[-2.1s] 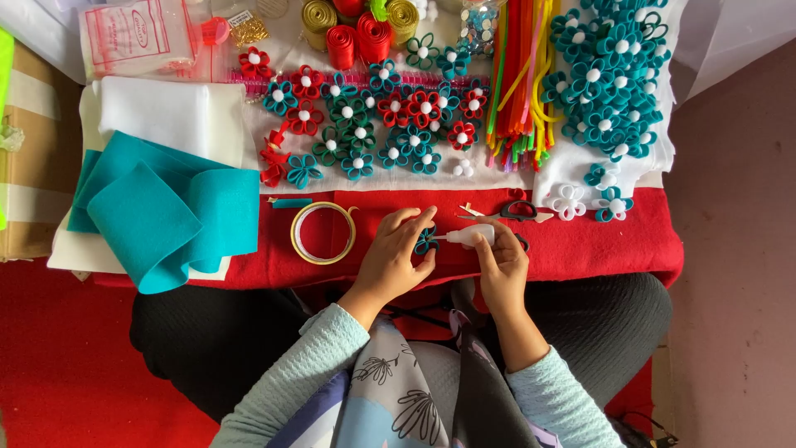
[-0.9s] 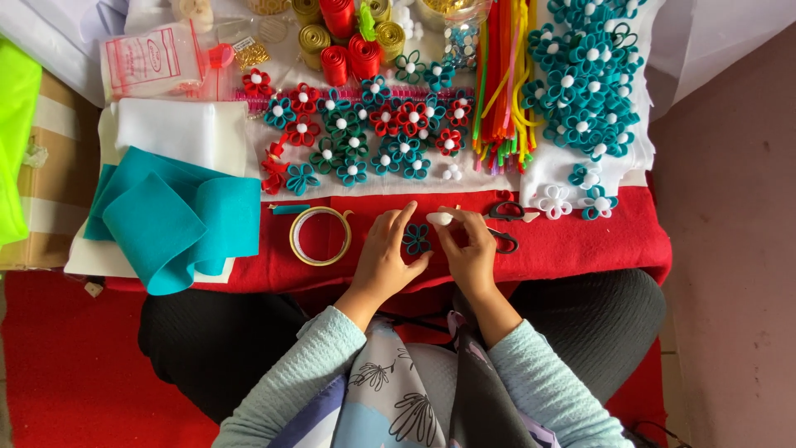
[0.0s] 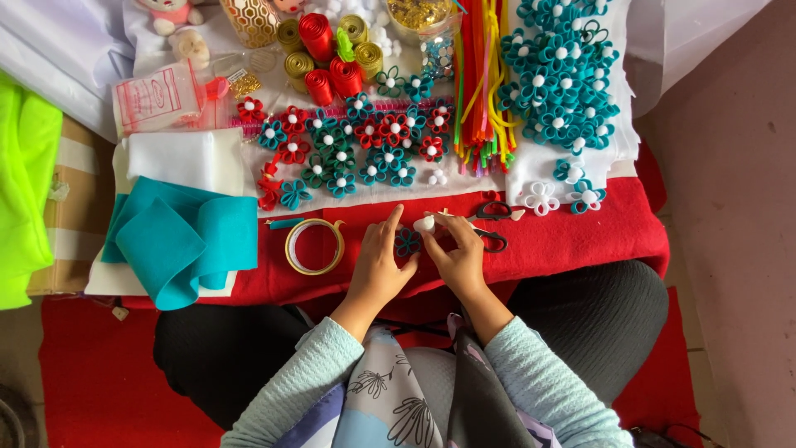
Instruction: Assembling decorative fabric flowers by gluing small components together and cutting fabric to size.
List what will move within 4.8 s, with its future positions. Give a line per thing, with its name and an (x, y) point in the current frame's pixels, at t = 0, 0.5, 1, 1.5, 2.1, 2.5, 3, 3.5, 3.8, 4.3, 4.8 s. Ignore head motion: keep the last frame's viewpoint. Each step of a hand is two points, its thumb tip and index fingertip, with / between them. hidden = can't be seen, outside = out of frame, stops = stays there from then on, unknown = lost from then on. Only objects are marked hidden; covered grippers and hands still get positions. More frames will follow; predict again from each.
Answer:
right hand: (423, 233)/(431, 217) (425, 231)/(435, 216) (425, 231)/(435, 217) (426, 242)/(436, 227) (415, 238)/(423, 227) (415, 240)/(421, 229) (418, 234)/(428, 229) (410, 238)/(419, 230) stops

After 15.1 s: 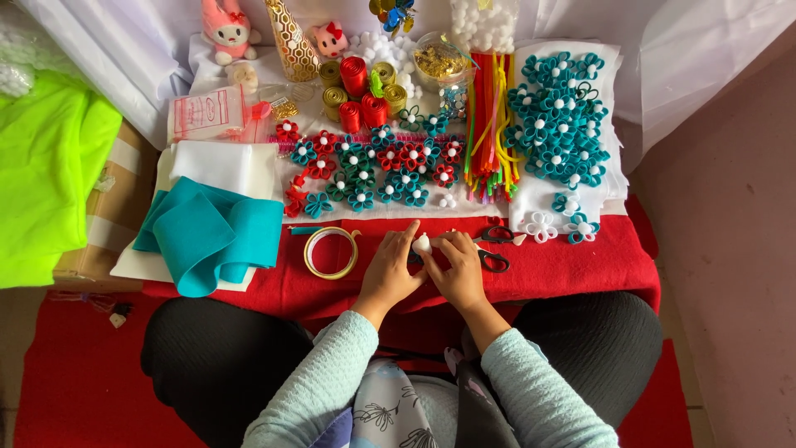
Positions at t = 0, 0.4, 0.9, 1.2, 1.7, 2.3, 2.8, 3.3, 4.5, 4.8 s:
small white glue bottle: (422, 245) (445, 233) (449, 238) (449, 238) (448, 238) (447, 236) (446, 234) (445, 235) (443, 238) (449, 235)
teal looped fabric flower: (414, 256) (414, 256) (414, 256) (414, 256) (421, 252) (418, 236) (421, 232) (412, 240) (419, 249) (419, 249)
left hand: (427, 267)/(419, 219) (424, 259)/(412, 216) (405, 265)/(399, 275) (413, 263)/(423, 242) (415, 261)/(428, 234) (407, 246)/(424, 216) (409, 240)/(424, 215) (403, 242)/(403, 218) (426, 254)/(414, 215) (424, 257)/(412, 221)
right hand: (419, 250)/(429, 244) (443, 238)/(453, 238) (447, 244)/(455, 242) (447, 245)/(456, 241) (446, 245)/(456, 240) (446, 243)/(455, 238) (445, 243)/(454, 238) (443, 243)/(452, 238) (440, 245)/(449, 240) (447, 243)/(453, 239)

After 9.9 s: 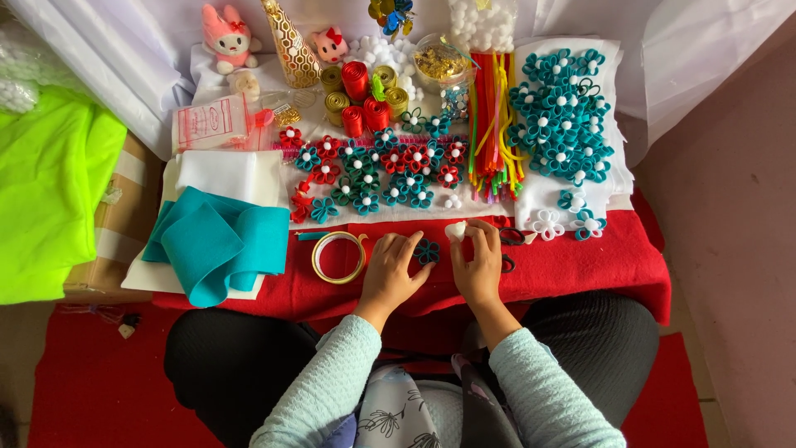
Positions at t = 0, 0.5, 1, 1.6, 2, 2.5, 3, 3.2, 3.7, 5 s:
left hand: (433, 264)/(422, 232) (433, 262)/(424, 233) (433, 263)/(428, 228) (433, 263)/(428, 218) (432, 261)/(439, 220) (431, 265)/(428, 222) (434, 263)/(423, 227) (433, 263)/(422, 227) (431, 267)/(418, 227) (438, 263)/(422, 221)
right hand: (454, 235)/(463, 233) (453, 235)/(461, 232) (449, 239)/(459, 235) (453, 245)/(459, 240) (454, 245)/(461, 241) (447, 249)/(456, 246) (441, 250)/(450, 247) (445, 249)/(454, 246) (456, 252)/(464, 248) (471, 239)/(471, 233)

